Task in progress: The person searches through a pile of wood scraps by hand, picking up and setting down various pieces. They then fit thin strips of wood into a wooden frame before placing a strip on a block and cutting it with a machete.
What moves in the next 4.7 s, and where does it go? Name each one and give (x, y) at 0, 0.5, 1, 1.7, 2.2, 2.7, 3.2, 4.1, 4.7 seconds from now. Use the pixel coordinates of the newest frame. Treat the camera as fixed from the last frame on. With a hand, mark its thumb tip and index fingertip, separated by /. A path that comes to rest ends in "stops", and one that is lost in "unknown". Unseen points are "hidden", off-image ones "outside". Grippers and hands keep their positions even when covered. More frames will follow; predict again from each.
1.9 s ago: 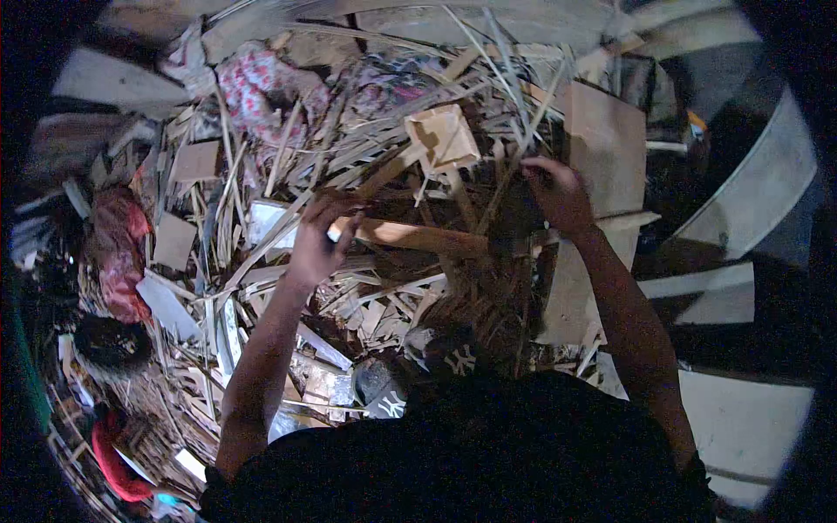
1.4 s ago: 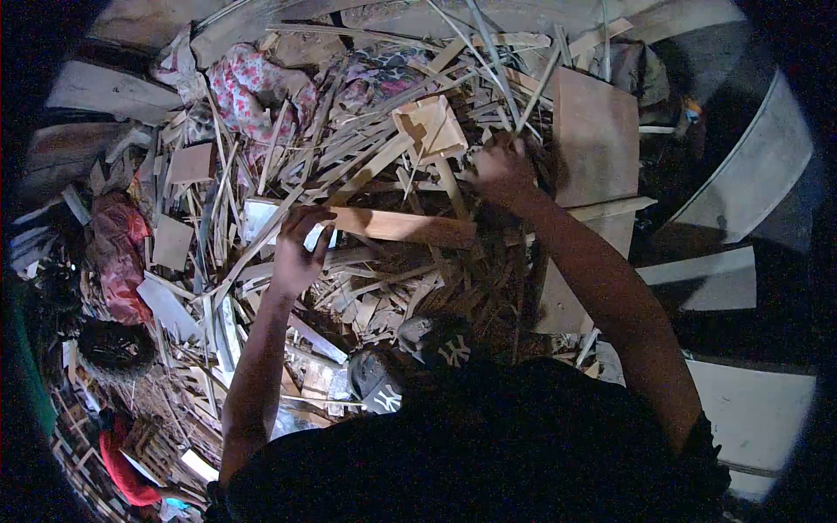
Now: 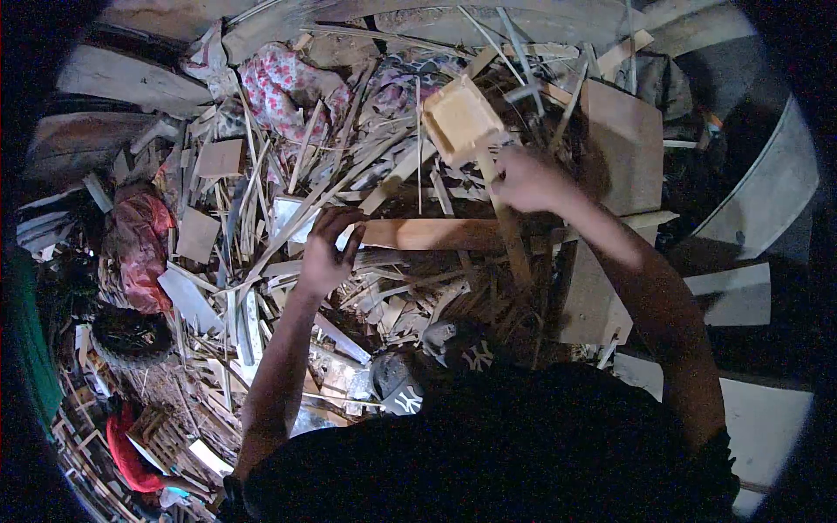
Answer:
orange-brown wooden plank: (432, 234) (432, 234) (432, 234) (432, 234) (432, 234) (432, 234) (432, 234) (417, 236) (451, 149)
small square wooden tray: (462, 120) (430, 98) stops
wide yellowish wood strip: (502, 212) (455, 150) (425, 186) (407, 181) (385, 152) (365, 170) (349, 175) (339, 182) (312, 131)
narrow pale wood strip: hidden (441, 197) (441, 197) (441, 197) (441, 197) (441, 197) (441, 197) (440, 193) (496, 130)
left hand: (356, 225)/(361, 212) (351, 226)/(356, 213) (332, 166)/(341, 162) (313, 182)/(318, 178) (287, 177)/(292, 173) (273, 183)/(281, 181) (259, 192)/(264, 189) (252, 199)/(257, 191) (248, 194)/(254, 196)
right hand: (489, 175)/(501, 167) (465, 156)/(463, 151) (448, 191)/(445, 189) (483, 174)/(483, 175) (529, 104)/(525, 104) (515, 162)/(524, 145) (517, 157)/(526, 141) (445, 223)/(462, 213) (504, 105)/(499, 107)

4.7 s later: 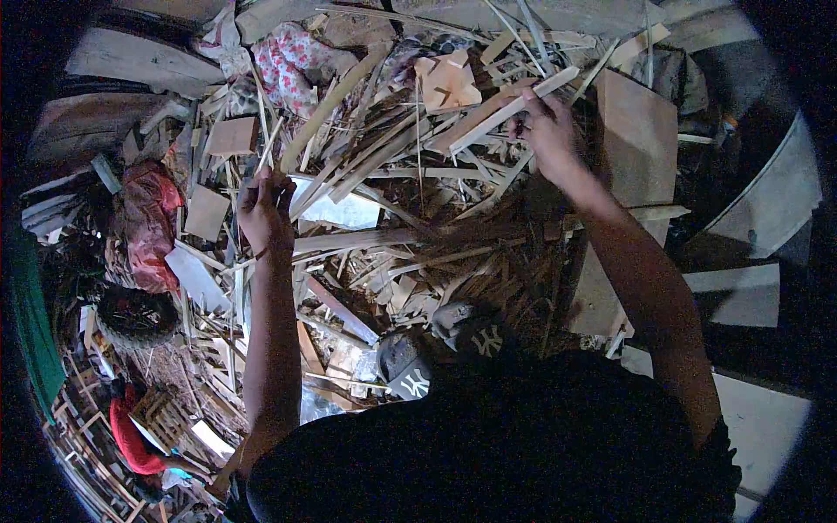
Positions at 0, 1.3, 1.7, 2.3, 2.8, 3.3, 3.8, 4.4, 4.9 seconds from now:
wide yellowish wood strip: (327, 107) (396, 137) (391, 136) (382, 147) (386, 145) (392, 148) (411, 150) (365, 144) (373, 135)
narrow pale wood strip: (514, 110) (487, 114) (481, 111) (471, 120) (467, 124) (465, 127) (474, 121) (474, 133) (449, 168)
left hand: (260, 169)/(266, 171) (297, 174)/(302, 170) (299, 171)/(306, 168) (314, 174)/(320, 168) (326, 173)/(331, 170) (331, 174)/(336, 172) (357, 188)/(361, 177) (318, 178)/(317, 172) (401, 209)/(407, 207)
right hand: (522, 88)/(516, 90) (508, 84)/(502, 91) (506, 90)/(501, 90) (495, 103)/(488, 105) (487, 124)/(481, 101) (487, 105)/(483, 113) (492, 150)/(480, 109) (490, 118)/(483, 123) (450, 162)/(444, 165)

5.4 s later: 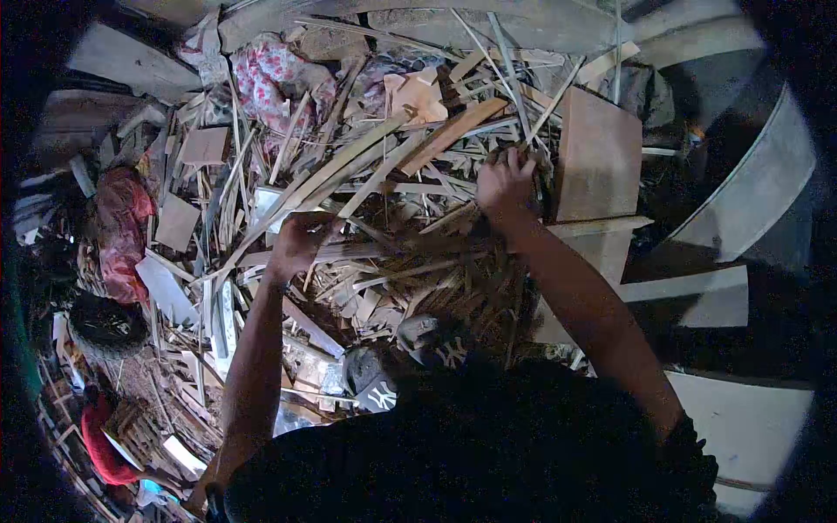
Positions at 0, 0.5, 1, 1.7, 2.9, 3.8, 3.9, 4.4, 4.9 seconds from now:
narrow pale wood strip: (381, 174) (381, 175) (375, 171) (378, 146) (387, 173) (389, 172) (389, 174) (381, 192) (396, 199)
flat tan wood slat: hidden hidden (542, 128) (530, 71) (446, 162) (435, 164) (433, 165) (446, 200) (417, 214)
left hand: (338, 223)/(336, 221) (339, 220)/(335, 223) (336, 219)/(333, 215) (338, 201)/(338, 202) (338, 223)/(339, 218) (335, 217)/(337, 220) (339, 219)/(344, 218) (323, 222)/(328, 219) (334, 221)/(331, 221)
right hand: (489, 168)/(494, 153) (493, 151)/(498, 146) (498, 150)/(508, 145) (552, 26)/(571, 25) (529, 102)/(512, 102) (529, 105)/(512, 104) (528, 107)/(512, 105) (503, 149)/(497, 149) (455, 158)/(453, 161)

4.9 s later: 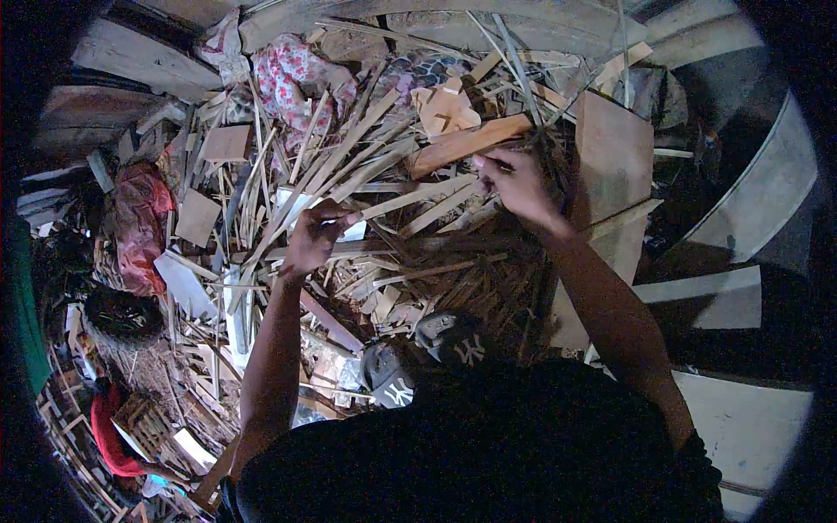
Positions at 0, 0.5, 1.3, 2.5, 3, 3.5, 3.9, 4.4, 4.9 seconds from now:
narrow pale wood strip: (417, 196) (415, 192) (413, 178) (258, 140) (228, 300) (323, 332) (333, 307) (325, 296) (319, 280)
left hand: (356, 216)/(353, 217) (356, 213)/(352, 214) (341, 197)/(345, 189) (174, 231)/(184, 220) (192, 351)/(195, 343) (274, 364)/(278, 361) (268, 337)/(272, 334) (262, 328)/(269, 328) (261, 316)/(266, 313)
right hand: (475, 157)/(473, 160) (471, 162)/(464, 168) (481, 156)/(470, 159) (287, 59)/(291, 72) (224, 267)/(226, 267) (328, 308)/(328, 307) (360, 201)/(356, 193) (355, 192)/(348, 182) (342, 170)/(348, 181)

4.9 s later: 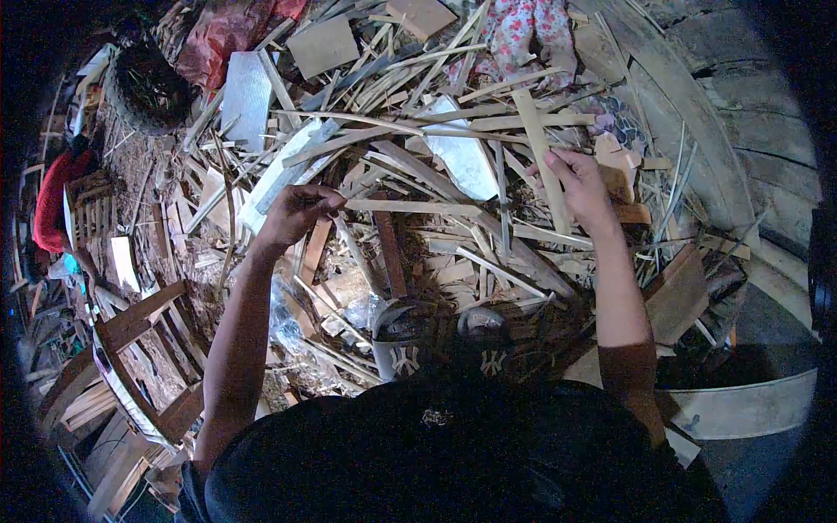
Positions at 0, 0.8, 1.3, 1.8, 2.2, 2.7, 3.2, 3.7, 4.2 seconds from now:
narrow pale wood strip: (412, 207) (419, 203) (412, 215) (384, 203) (368, 188) stops
flat pale wood slat: (543, 160) (522, 171) stops
short brownish wood strip: hidden hidden hidden hidden hidden (315, 179) (322, 169) (318, 177) (333, 146)
left hand: (337, 199)/(340, 199) (345, 189)/(348, 193) (340, 209)/(344, 210) (316, 215)/(319, 217) (287, 208)/(282, 203) (280, 219)/(281, 216) (278, 183)/(276, 193) (266, 199)/(268, 197) (285, 188)/(280, 188)
right hand: (546, 151)/(533, 159) (535, 167)/(534, 151) (472, 216)/(468, 208) (439, 183)/(440, 181) (421, 153)/(424, 146) (407, 135)/(412, 131) (416, 134)/(421, 129) (432, 141)/(434, 146) (467, 165)/(465, 163)

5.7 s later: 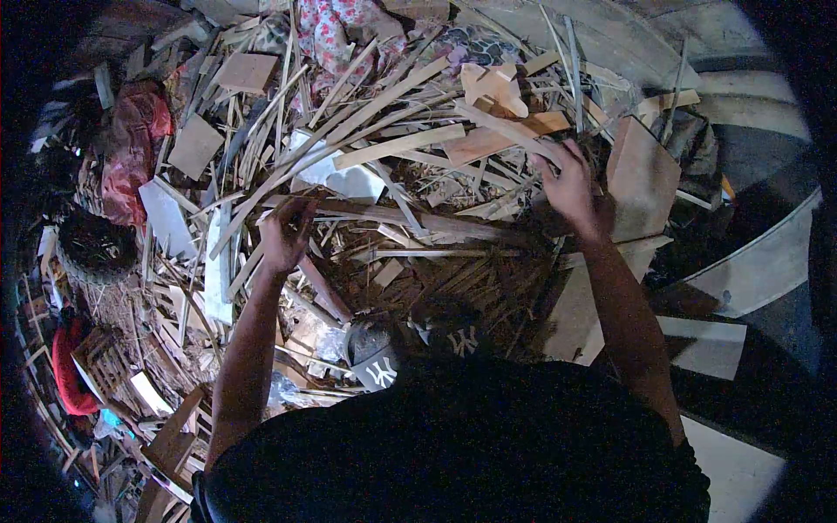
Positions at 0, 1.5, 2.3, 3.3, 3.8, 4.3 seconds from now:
wide yellowish wood strip: (387, 98) (387, 98) (391, 79) (299, 233) (237, 261) (247, 260)
left hand: (310, 209)/(310, 201) (313, 185)/(309, 169) (275, 214)/(276, 204) (229, 267)/(232, 264) (196, 314)/(198, 310) (203, 307)/(206, 302)
right hand: (538, 152)/(542, 138) (437, 154)/(441, 144) (387, 97)/(387, 86) (333, 198)/(316, 184) (254, 232)/(237, 223) (265, 225)/(255, 217)

